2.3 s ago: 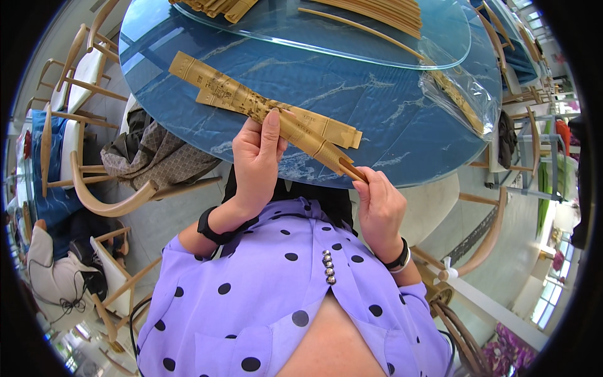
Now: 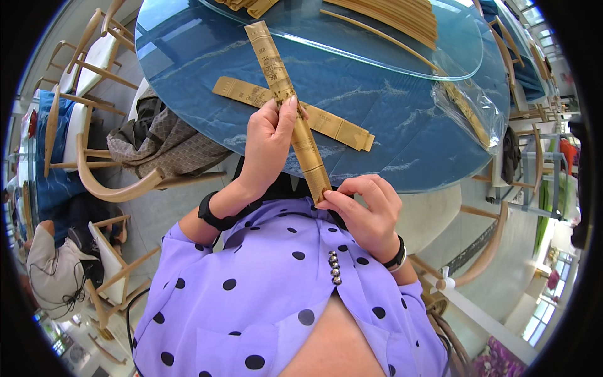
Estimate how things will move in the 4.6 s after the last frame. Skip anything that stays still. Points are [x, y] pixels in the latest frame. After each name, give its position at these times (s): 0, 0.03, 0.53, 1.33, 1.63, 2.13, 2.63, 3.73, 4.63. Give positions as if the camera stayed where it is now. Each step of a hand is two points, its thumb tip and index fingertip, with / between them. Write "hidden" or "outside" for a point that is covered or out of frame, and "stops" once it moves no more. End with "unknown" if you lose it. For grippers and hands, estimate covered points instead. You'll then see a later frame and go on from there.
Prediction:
gold printed paper chopstick sleeve: [290, 109] [290, 109] [293, 108] [297, 103] [304, 101] outside outside hidden hidden
gold printed paper chopstick sleeve: [303, 112] [303, 112] [303, 112] [303, 112] [303, 112] [303, 112] [303, 112] [303, 112] [314, 103]
pair of wooden chopsticks: [388, 37] [388, 37] [388, 37] [388, 37] [388, 37] [388, 37] [388, 37] [378, 30] [411, 120]
left hand: [290, 98]/[302, 116] [291, 98]/[302, 116] [293, 94]/[303, 114] [300, 91]/[308, 115] [312, 102]/[314, 123] outside outside [310, 165]/[329, 128] [332, 139]/[339, 112]
right hand: [325, 203]/[331, 192] [324, 202]/[331, 192] [332, 205]/[334, 192] [333, 195]/[334, 185] [333, 192]/[333, 182] [365, 168]/[376, 165] [399, 121]/[408, 121] [381, 36]/[389, 30] [413, 125]/[419, 119]

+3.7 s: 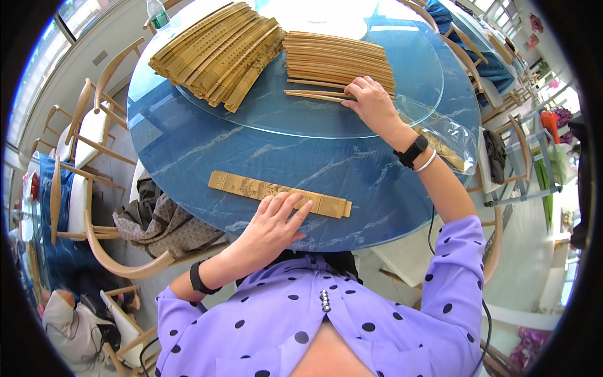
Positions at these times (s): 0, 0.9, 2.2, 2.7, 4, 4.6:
pair of wooden chopsticks: [341, 97] [378, 183] [361, 195] [358, 198] [360, 198] [375, 207]
left hand: [301, 236]/[311, 204] [316, 211]/[317, 188] [328, 224]/[337, 198] [332, 226]/[338, 202] [332, 224]/[333, 208] [326, 219]/[332, 202]
right hand: [344, 102]/[350, 94] [381, 186]/[386, 178] [347, 216]/[341, 210] [341, 218]/[341, 216] [341, 215]/[350, 206] [370, 220]/[379, 215]

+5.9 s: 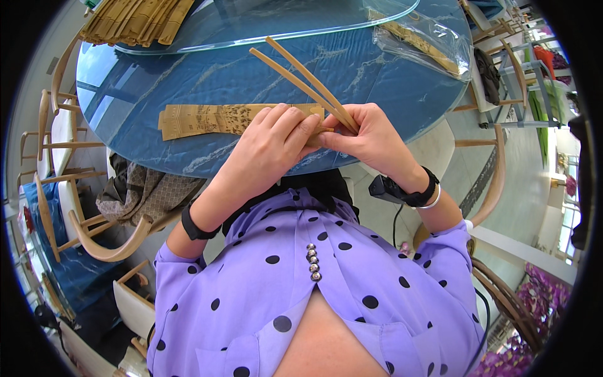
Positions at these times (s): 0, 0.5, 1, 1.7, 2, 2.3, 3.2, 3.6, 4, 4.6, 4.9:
gold printed paper chopstick sleeve: [241, 120] [241, 120] [231, 123] [230, 129] [227, 123] [220, 118] [191, 120] [196, 111] [195, 117] [198, 113] [161, 121]
pair of wooden chopsticks: [339, 112] [340, 112] [391, 130] [381, 130] [378, 135] [364, 133] [321, 151] [325, 154] [319, 153] [313, 153] [279, 138]
small stack of gold paper sleeves: [242, 107] [242, 107] [237, 111] [236, 112] [231, 119] stops
left hand: [313, 150]/[318, 118] [308, 144]/[317, 117] [302, 135]/[303, 108] [305, 139]/[307, 109] [295, 120]/[303, 110] [293, 109]/[296, 90] [236, 132]/[256, 131] [245, 133]/[260, 139] [235, 129]/[253, 137] [238, 124]/[253, 131] [184, 119]/[203, 126]
right hand: [320, 140]/[320, 132] [317, 134]/[320, 127] [395, 139]/[410, 122] [374, 142]/[390, 125] [367, 146]/[381, 130] [354, 143]/[368, 131] [320, 160]/[326, 147] [320, 164]/[328, 144] [315, 164]/[322, 143] [302, 163]/[321, 156] [344, 165]/[349, 159]

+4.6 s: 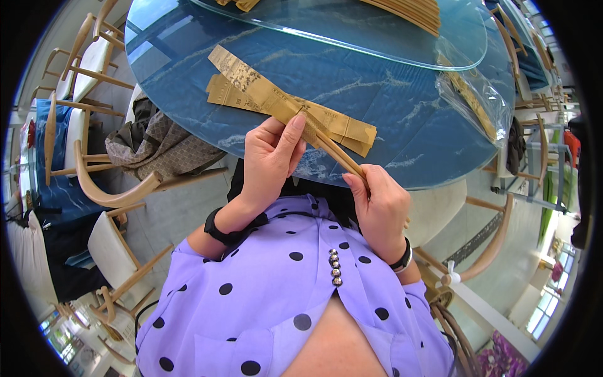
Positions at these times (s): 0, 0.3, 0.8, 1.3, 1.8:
gold printed paper chopstick sleeve: [262, 91] [222, 84] [253, 80] [256, 86] [257, 83]
pair of wooden chopsticks: [356, 171] [324, 144] [337, 150] stops
left hand: [300, 117]/[310, 129] [249, 92]/[264, 106] [284, 101]/[294, 130] [279, 97]/[298, 127] [283, 100]/[290, 132]
right hand: [344, 176]/[361, 175] [378, 190]/[383, 186] [399, 204]/[397, 218] [406, 203]/[405, 220] [407, 201]/[408, 219]

